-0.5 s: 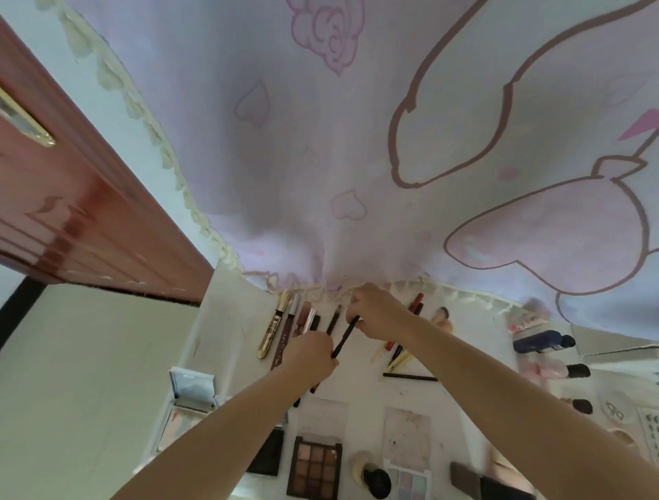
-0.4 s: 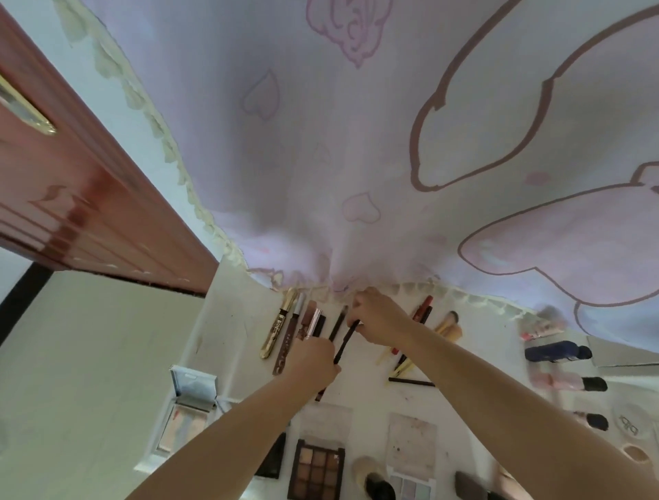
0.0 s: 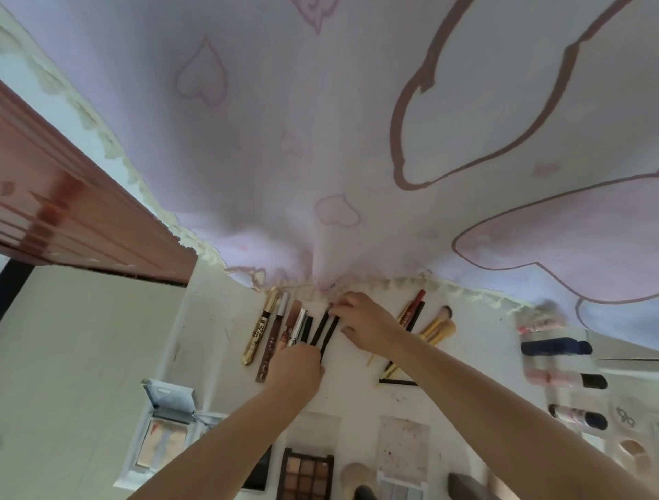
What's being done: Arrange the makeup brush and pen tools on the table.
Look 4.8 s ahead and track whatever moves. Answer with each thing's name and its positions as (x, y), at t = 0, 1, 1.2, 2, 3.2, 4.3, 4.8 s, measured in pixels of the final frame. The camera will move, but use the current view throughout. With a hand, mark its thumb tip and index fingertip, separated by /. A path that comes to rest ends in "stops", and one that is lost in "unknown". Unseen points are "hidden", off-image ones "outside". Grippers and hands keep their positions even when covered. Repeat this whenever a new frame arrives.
dark capped eyeliner pencil: (409, 328) (404, 326) (425, 331) (396, 323) (342, 343) hidden (333, 377)
red makeup pen: (410, 311) (410, 311) (410, 311) (410, 311) (410, 311) (405, 326) (337, 272)
left hand: (323, 356)/(312, 353) (390, 344)/(381, 325) (421, 346)/(403, 346) (382, 338)/(360, 334) (330, 364)/(319, 362) (396, 339)/(379, 311) (343, 271)/(314, 272)
right hand: (341, 323)/(327, 308) (444, 307)/(430, 303) (461, 326)/(447, 319) (502, 350)/(491, 360) (357, 320)/(341, 314) (424, 310)/(414, 305) (551, 338)/(551, 368)

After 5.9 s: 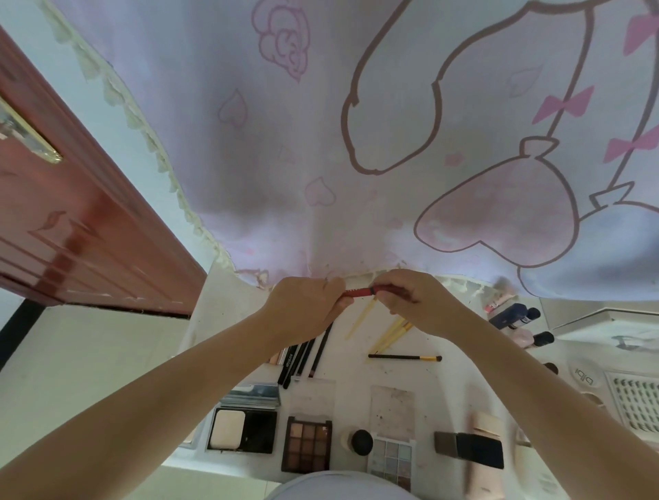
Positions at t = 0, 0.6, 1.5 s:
red makeup pen: (359, 292) (352, 310) (333, 315)
left hand: (344, 303)/(324, 301) (338, 317)/(330, 322) (357, 324)/(363, 308)
right hand: (376, 289)/(365, 293) (366, 289)/(358, 286) (425, 330)/(419, 328)

